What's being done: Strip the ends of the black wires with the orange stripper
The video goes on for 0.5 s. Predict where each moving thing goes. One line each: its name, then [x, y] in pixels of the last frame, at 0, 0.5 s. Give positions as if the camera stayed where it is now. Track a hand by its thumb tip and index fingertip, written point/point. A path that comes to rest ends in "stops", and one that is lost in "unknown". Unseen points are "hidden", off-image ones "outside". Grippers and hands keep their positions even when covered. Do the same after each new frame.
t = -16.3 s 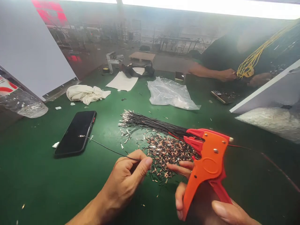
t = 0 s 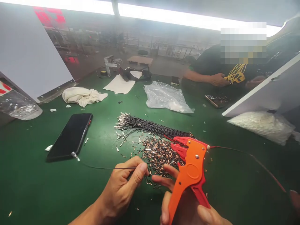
thin black wire with metal terminal: [109, 169] [119, 172]
left hand: [157, 163]/[156, 181] [162, 169]/[157, 190]
right hand: [211, 210]/[178, 169] [213, 209]/[171, 173]

